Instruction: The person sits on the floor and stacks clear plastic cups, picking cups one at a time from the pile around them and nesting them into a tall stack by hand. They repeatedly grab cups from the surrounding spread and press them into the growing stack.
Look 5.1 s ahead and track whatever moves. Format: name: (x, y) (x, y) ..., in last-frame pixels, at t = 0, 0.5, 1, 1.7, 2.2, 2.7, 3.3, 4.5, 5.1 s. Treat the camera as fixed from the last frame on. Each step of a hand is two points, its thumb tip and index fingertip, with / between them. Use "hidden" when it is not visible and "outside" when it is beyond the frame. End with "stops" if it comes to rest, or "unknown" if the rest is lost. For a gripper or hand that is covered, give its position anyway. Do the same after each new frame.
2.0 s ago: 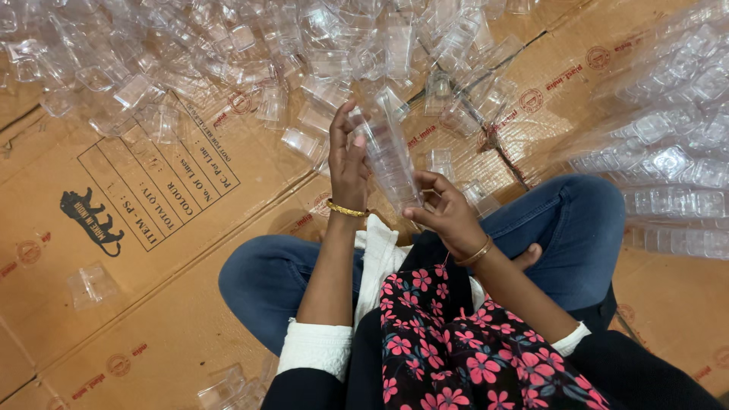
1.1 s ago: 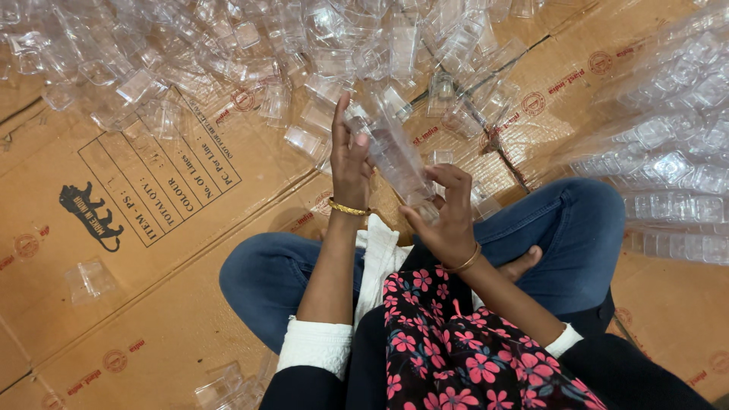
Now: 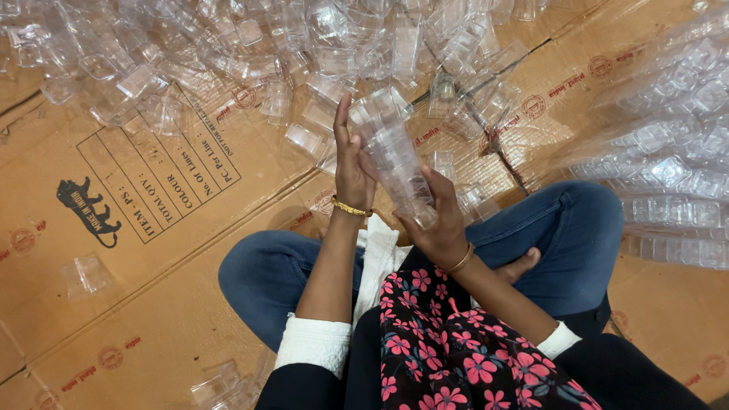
stack of clear plastic cups: (393, 155) (378, 165) (463, 187) (617, 163) (687, 152) (653, 163) stops
stack of clear plastic cups: hidden hidden hidden (433, 204) (427, 185) (421, 178) (429, 201) (454, 161) (458, 166)
left hand: (359, 135)/(344, 93) (342, 131)/(349, 100) (410, 153)/(417, 131) (428, 202)/(413, 186) (420, 170)/(411, 177) (412, 158)/(407, 166) (446, 180)/(452, 156) (429, 180)/(424, 161) (437, 185)/(429, 159)
right hand: (397, 216)/(426, 168) (385, 230)/(397, 186) (444, 208)/(465, 125) (561, 163)/(559, 141) (570, 167)/(591, 153) (488, 196)/(493, 176) (454, 198)/(430, 156) (471, 162)/(469, 152) (471, 152)/(471, 136)

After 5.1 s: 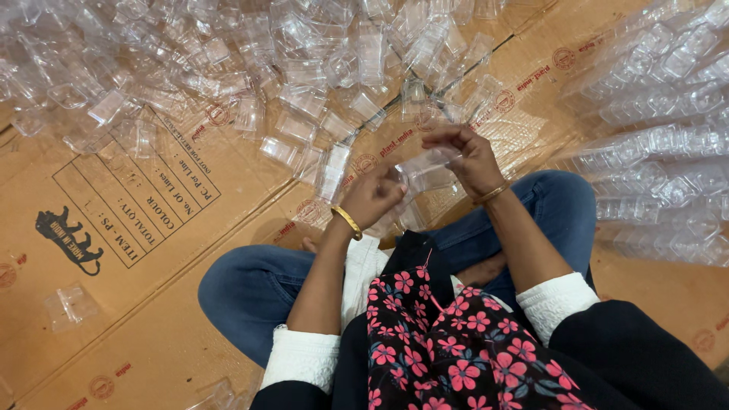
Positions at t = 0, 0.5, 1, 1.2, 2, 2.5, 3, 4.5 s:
stack of clear plastic cups: (426, 169) (414, 196) (381, 186) (393, 188) (353, 148) (355, 159) (355, 157) (370, 176)
left hand: (406, 190)/(398, 164) (416, 198)/(408, 165) (378, 156)/(374, 135) (392, 165)/(381, 141) (330, 140)/(309, 97) (312, 140)/(306, 109) (309, 139)/(305, 113) (354, 146)/(330, 111)
right hand: (439, 154)/(437, 138) (431, 166)/(426, 162) (407, 211)/(427, 194) (437, 150)/(424, 120) (382, 212)/(379, 176) (379, 216)/(397, 176) (380, 211)/(394, 169) (384, 224)/(387, 145)

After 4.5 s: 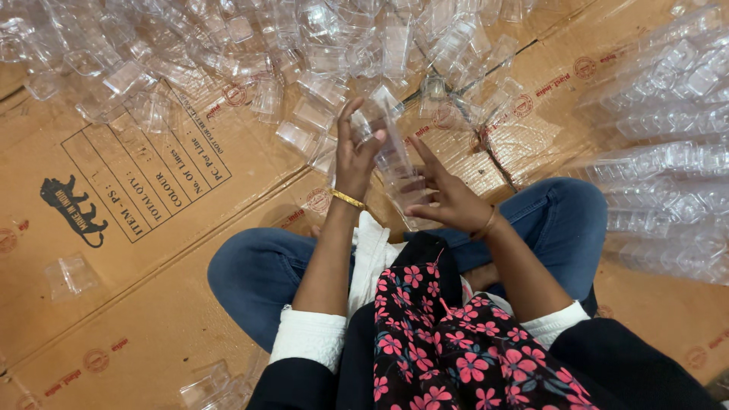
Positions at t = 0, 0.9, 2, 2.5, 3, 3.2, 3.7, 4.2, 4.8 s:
stack of clear plastic cups: (396, 165) (403, 169) (394, 142) (380, 142) (384, 136) (384, 132) (379, 152) (377, 148) (385, 161)
left hand: (383, 134)/(360, 98) (389, 136)/(365, 100) (371, 134)/(355, 101) (349, 127)/(333, 93) (342, 124)/(325, 92) (346, 124)/(325, 95) (330, 128)/(327, 96) (338, 128)/(331, 93) (354, 134)/(367, 106)
right hand: (407, 213)/(416, 135) (419, 214)/(426, 151) (388, 187)/(437, 120) (409, 190)/(409, 166) (405, 188)/(420, 157) (399, 191)/(425, 157) (394, 193)/(410, 165) (396, 198)/(394, 190) (394, 193)/(438, 111)

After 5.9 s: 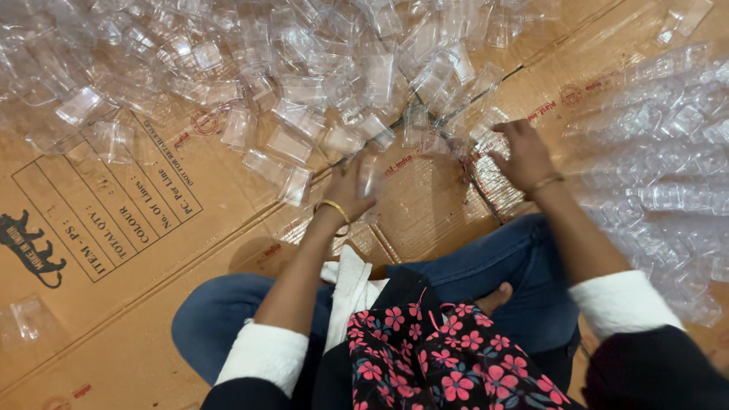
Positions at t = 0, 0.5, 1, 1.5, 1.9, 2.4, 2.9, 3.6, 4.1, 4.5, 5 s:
stack of clear plastic cups: (369, 178) (405, 195) (385, 168) (390, 188) (355, 140) (333, 141) (327, 139) (320, 147) (322, 149) (322, 149) (328, 162)
left hand: (372, 201)/(367, 150) (391, 208)/(407, 150) (371, 168)/(383, 132) (384, 189)/(392, 125) (353, 144)/(313, 86) (281, 115)/(279, 89) (274, 120)/(273, 90) (254, 118)/(277, 80) (268, 118)/(276, 91) (276, 117)/(276, 94) (305, 127)/(299, 107)
right hand: (494, 154)/(497, 132) (445, 155)/(439, 152) (478, 104)/(480, 99) (418, 141)/(414, 143) (383, 202)/(371, 175) (361, 210)/(371, 172) (360, 198)/(370, 158) (354, 208)/(370, 164) (338, 214)/(361, 174) (345, 214)/(361, 173) (337, 212)/(364, 137)

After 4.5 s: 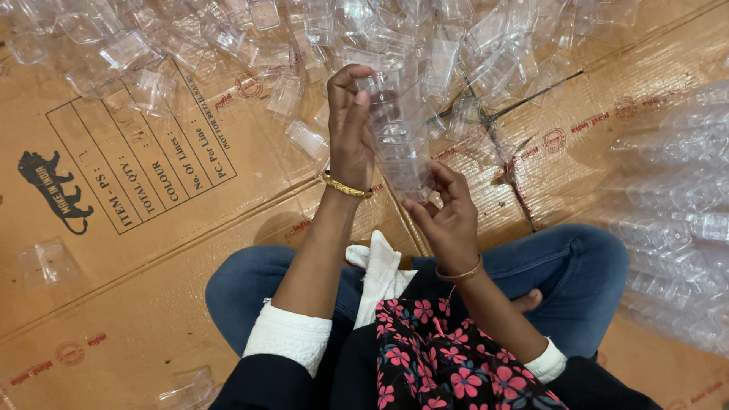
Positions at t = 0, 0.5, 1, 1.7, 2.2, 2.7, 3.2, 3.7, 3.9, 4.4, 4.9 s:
stack of clear plastic cups: (399, 134) (406, 149) (411, 170) (465, 209) (500, 204) (455, 182) (376, 155) (419, 192) (436, 186) (431, 211) (433, 192)
clear plastic cup: hidden hidden (404, 108) (363, 113) (169, 362) hidden hidden hidden hidden hidden hidden
clear plastic cup: hidden hidden hidden hidden hidden hidden (410, 91) (456, 157) hidden hidden hidden
left hand: (364, 93)/(364, 68) (392, 109)/(385, 86) (389, 108)/(388, 82) (365, 107)/(341, 75) (203, 360)/(151, 329) (392, 197)/(394, 178) (354, 109)/(380, 101) (423, 149)/(438, 135) (436, 154)/(438, 121) (416, 147)/(411, 153) (391, 124)/(389, 102)
right hand: (406, 205)/(430, 165) (405, 203)/(449, 128) (412, 213)/(439, 135) (462, 240)/(494, 170) (498, 227)/(546, 157) (446, 197)/(492, 137) (424, 88)/(426, 71) (492, 160)/(482, 148) (435, 197)/(489, 139) (428, 225)/(449, 146) (427, 207)/(462, 130)

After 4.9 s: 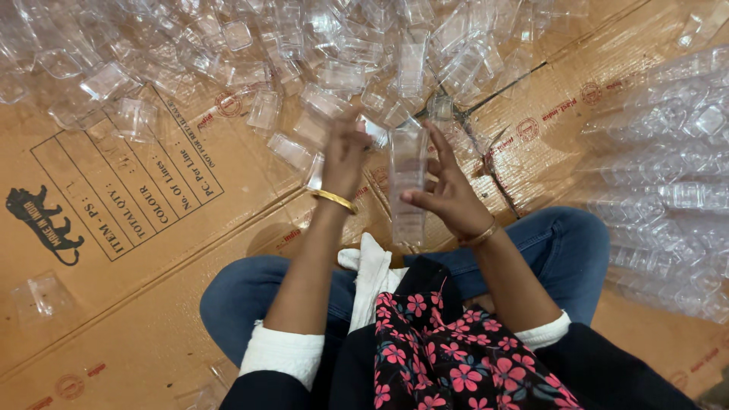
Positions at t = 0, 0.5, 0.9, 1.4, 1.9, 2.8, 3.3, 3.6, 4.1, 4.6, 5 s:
stack of clear plastic cups: (408, 184) (379, 147) (355, 147) (366, 156) (387, 168) (373, 150) (424, 176) (427, 173) (498, 145) (518, 156) (468, 164)
short stack of clear plastic cups: hidden hidden hidden hidden (487, 99) (456, 138) (453, 134) hidden hidden hidden hidden
left hand: (362, 124)/(359, 104) (344, 116)/(347, 86) (308, 118)/(320, 83) (368, 127)/(333, 79) (395, 155)/(388, 100) (383, 142)/(360, 101) (424, 175)/(413, 122) (418, 168)/(396, 116) (223, 261)/(215, 274) (361, 119)/(359, 116) (200, 273)/(187, 275)
right hand: (403, 198)/(429, 123) (379, 173)/(423, 100) (375, 203)/(377, 159) (375, 202)/(391, 131) (474, 123)/(512, 85) (444, 160)/(467, 103) (450, 135)/(469, 114) (412, 203)/(453, 141) (481, 164)/(543, 121) (502, 175)/(568, 135) (458, 183)/(513, 127)

